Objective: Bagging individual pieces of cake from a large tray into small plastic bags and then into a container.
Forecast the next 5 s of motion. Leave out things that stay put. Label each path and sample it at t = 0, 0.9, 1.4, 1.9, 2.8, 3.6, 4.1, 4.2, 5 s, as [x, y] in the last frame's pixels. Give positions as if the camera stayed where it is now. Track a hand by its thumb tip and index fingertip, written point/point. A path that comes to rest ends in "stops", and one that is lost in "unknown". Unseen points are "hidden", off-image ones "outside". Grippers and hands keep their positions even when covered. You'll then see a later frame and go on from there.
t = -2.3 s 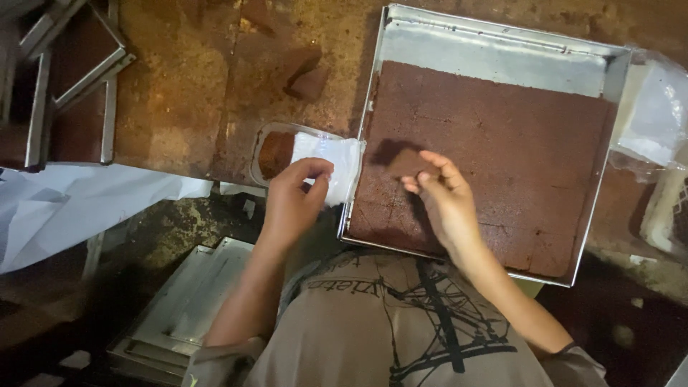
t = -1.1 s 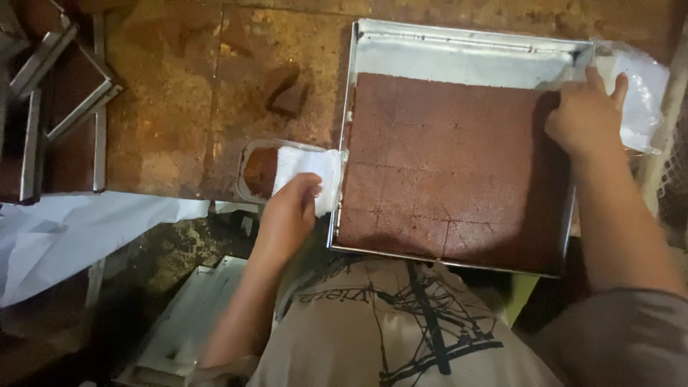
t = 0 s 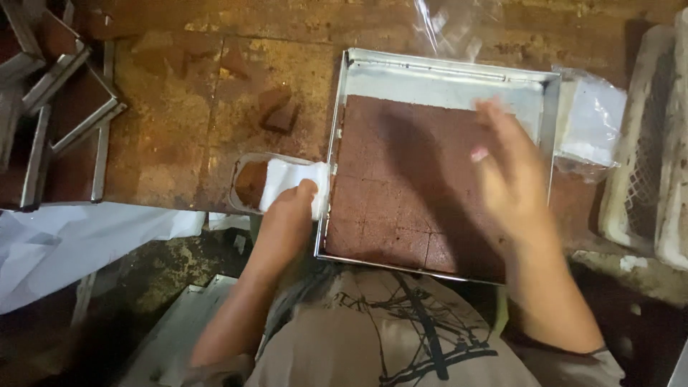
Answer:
brown cake piece: [453, 166] [354, 208] [376, 219] [410, 224] hidden hidden hidden hidden hidden
brown cake piece: hidden [503, 126] [503, 126] [503, 126] [494, 126] [403, 161] [340, 187] [351, 191] [370, 216]
small clear plastic bag: [299, 185] [322, 175] [345, 182] [359, 188] hidden hidden hidden hidden hidden
small clear plastic bag: hidden hidden hidden hidden [299, 185] [297, 183] [311, 162] [303, 150] [332, 180]
left hand: [307, 207]/[307, 201] [344, 223]/[357, 183] [354, 221]/[370, 191] [390, 237]/[413, 213] [315, 199]/[306, 203] [316, 205]/[312, 205] [330, 205]/[335, 162] [334, 203]/[343, 160] [355, 216]/[373, 186]
right hand: [490, 156]/[486, 106] [397, 223]/[370, 215] [405, 227]/[386, 219] [392, 216]/[399, 204] [483, 126]/[500, 116] [412, 171]/[411, 150] [369, 218]/[342, 196] [364, 215]/[342, 194] [385, 226]/[372, 205]

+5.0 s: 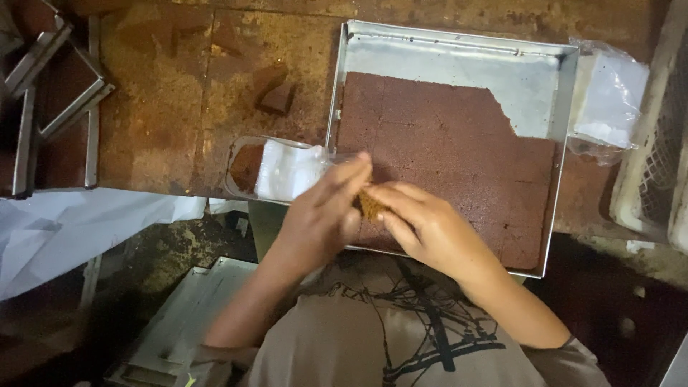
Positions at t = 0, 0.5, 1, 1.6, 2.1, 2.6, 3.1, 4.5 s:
brown cake piece: [369, 204] [368, 223] hidden hidden hidden hidden hidden hidden
brown cake piece: [495, 119] [495, 119] [493, 115] [492, 111] [356, 170] hidden hidden hidden
brown cake piece: hidden hidden hidden hidden [467, 100] [467, 100] [463, 113] hidden
small clear plastic bag: [328, 167] [374, 220] hidden hidden hidden hidden hidden hidden
small clear plastic bag: hidden hidden [294, 168] [295, 171] [313, 143] hidden hidden hidden
small clear plastic bag: hidden hidden hidden hidden hidden [294, 171] [298, 151] hidden
left hand: [353, 204]/[371, 173] [370, 226]/[396, 199] [312, 177]/[289, 180] [297, 175]/[293, 174] [340, 191]/[349, 145] [306, 194]/[308, 194] [326, 188]/[335, 171] [308, 191]/[305, 187]
right hand: [384, 215]/[371, 193] [383, 230]/[370, 222] [459, 100]/[459, 86] [484, 118]/[503, 92] [392, 195]/[367, 169] [480, 120]/[470, 79] [452, 128]/[474, 104] [435, 134]/[458, 106]

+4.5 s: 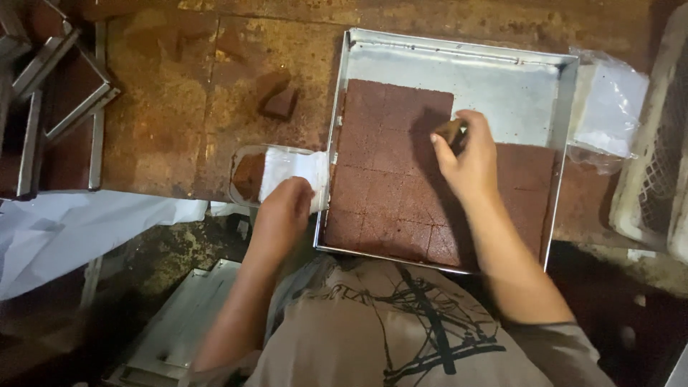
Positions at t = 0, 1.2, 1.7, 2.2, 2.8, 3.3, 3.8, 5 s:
brown cake piece: [450, 132] [389, 183] [359, 191] hidden hidden hidden hidden hidden
brown cake piece: [440, 103] [440, 103] [440, 103] [438, 105] [435, 106] [349, 198] hidden hidden
brown cake piece: hidden hidden hidden hidden hidden [424, 127] [424, 127] [386, 225]
small clear plastic bag: [297, 174] [299, 176] [328, 157] hidden hidden hidden hidden hidden
small clear plastic bag: hidden hidden hidden [299, 174] [297, 177] [309, 155] hidden hidden
small clear plastic bag: hidden hidden hidden hidden hidden hidden [296, 178] [363, 181]
left hand: [311, 196]/[308, 192] [297, 198]/[304, 175] [345, 207]/[358, 167] [314, 195]/[311, 191] [311, 194]/[316, 187] [336, 207]/[350, 171] [312, 195]/[308, 192] [370, 219]/[386, 199]
right hand: [438, 143]/[461, 116] [406, 185]/[401, 173] [382, 215]/[363, 195] [440, 140]/[433, 102] [434, 126]/[449, 98] [367, 215]/[343, 190] [438, 127]/[426, 94] [395, 205]/[380, 193]

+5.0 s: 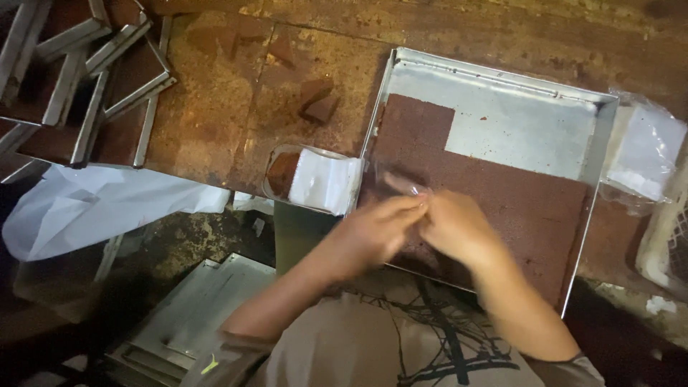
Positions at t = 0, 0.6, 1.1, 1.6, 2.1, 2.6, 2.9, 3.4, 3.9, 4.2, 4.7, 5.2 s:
brown cake piece: [441, 118] [441, 123] [355, 186] hidden hidden hidden hidden hidden hidden hidden hidden hidden
brown cake piece: hidden hidden [425, 130] [425, 130] [422, 130] [371, 183] [400, 214] hidden hidden hidden hidden hidden
brown cake piece: [410, 110] [410, 110] [410, 110] [410, 110] [410, 110] [410, 110] [410, 110] [406, 110] [355, 179] [400, 192] hidden hidden
brown cake piece: hidden hidden hidden hidden hidden [394, 124] [394, 124] [394, 124] [394, 124] [394, 124] [389, 115] [355, 167]
small clear plastic bag: hidden [328, 177] [335, 165] hidden hidden hidden hidden hidden hidden hidden hidden hidden
small clear plastic bag: hidden hidden hidden [327, 177] [329, 175] [341, 159] [386, 178] hidden hidden hidden hidden hidden
small clear plastic bag: hidden hidden hidden hidden hidden hidden hidden [329, 174] [326, 153] [388, 178] hidden hidden
small clear plastic bag: hidden hidden hidden hidden hidden hidden hidden hidden hidden hidden [327, 174] [332, 157]
left hand: [399, 223]/[417, 205] [344, 204]/[340, 199] [343, 199]/[357, 165] [341, 208]/[338, 197] [339, 196]/[352, 182] [357, 197]/[369, 163] [379, 210]/[397, 190] [340, 196]/[344, 192] [345, 190]/[358, 154] [376, 213]/[391, 197] [336, 199]/[341, 192] [346, 180]/[357, 150]
right hand: [422, 214]/[408, 202] [425, 134]/[441, 112] [386, 208]/[360, 183] [448, 125]/[443, 82] [413, 149]/[423, 115] [397, 203]/[370, 174] [409, 195]/[394, 181] [402, 129]/[414, 103] [376, 200]/[354, 180] [411, 174]/[389, 142] [382, 127]/[400, 89] [376, 191]/[366, 176]

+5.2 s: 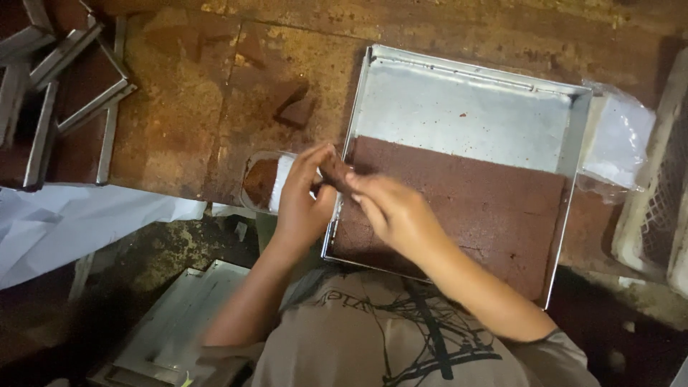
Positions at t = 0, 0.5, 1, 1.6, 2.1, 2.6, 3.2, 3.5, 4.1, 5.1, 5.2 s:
brown cake piece: [375, 152] [371, 157] [368, 162] [369, 195] [388, 231] hidden hidden hidden hidden hidden hidden
brown cake piece: hidden hidden hidden hidden [355, 169] [356, 179] [390, 236] hidden hidden hidden hidden
small clear plastic bag: [312, 164] [381, 169] hidden hidden hidden hidden hidden hidden hidden hidden hidden
small clear plastic bag: hidden hidden [308, 182] [345, 173] [386, 220] hidden hidden hidden hidden hidden hidden
small clear plastic bag: hidden hidden hidden hidden hidden [309, 184] [363, 195] hidden hidden hidden hidden
small clear plastic bag: hidden hidden hidden hidden hidden hidden hidden [307, 183] [306, 182] [395, 55] hidden
left hand: [328, 187]/[338, 155] [351, 222]/[363, 208] [324, 201]/[324, 195] [352, 199]/[371, 159] [364, 207]/[367, 202] [314, 202]/[316, 194] [367, 234]/[390, 211] [319, 215]/[321, 206] [328, 193]/[325, 187] [326, 219]/[327, 201] [326, 212]/[322, 205]
right hand: [361, 198]/[349, 183] [410, 168]/[382, 135] [369, 177]/[376, 158] [385, 223]/[372, 196] [409, 209]/[392, 206] [357, 197]/[369, 172] [397, 226]/[391, 214] [425, 176]/[407, 140] [370, 209]/[377, 184] [419, 169]/[415, 131] [387, 181]/[380, 140]

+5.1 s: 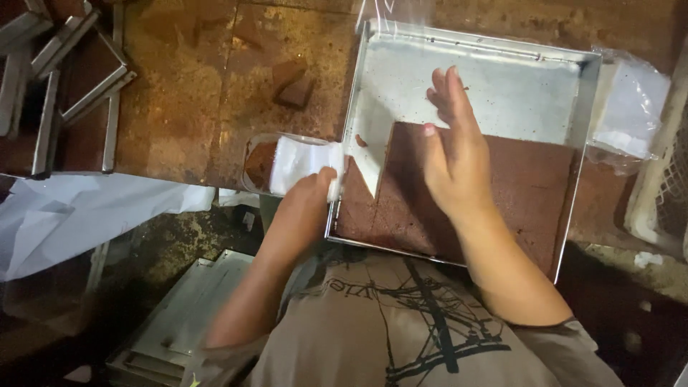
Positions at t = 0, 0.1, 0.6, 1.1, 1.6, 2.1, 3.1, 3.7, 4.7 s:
brown cake piece: [355, 185] [355, 185] [351, 161] [394, 214] hidden hidden hidden hidden hidden
brown cake piece: [362, 215] [362, 215] [362, 215] [361, 214] [359, 212] [387, 154] hidden hidden hidden
brown cake piece: [347, 227] [347, 227] [347, 227] [347, 227] [347, 227] [347, 227] [342, 215] [366, 187] hidden
small clear plastic bag: [307, 164] [308, 162] [310, 155] [360, 162] hidden hidden hidden hidden hidden
small clear plastic bag: hidden hidden hidden hidden [306, 164] [339, 164] hidden hidden hidden
left hand: [330, 197]/[329, 178] [329, 190]/[324, 183] [321, 185]/[332, 153] [374, 218]/[401, 192] [321, 184]/[323, 177] [324, 193]/[342, 163] [315, 179]/[317, 179] [311, 190]/[325, 160] [313, 176]/[312, 169]
right hand: [421, 138]/[415, 97] [389, 154]/[381, 111] [378, 182]/[357, 158] [395, 192]/[390, 190] [362, 212]/[366, 182] [397, 166]/[401, 146] [337, 231]/[341, 190] [368, 200]/[366, 171] [396, 142]/[417, 119]

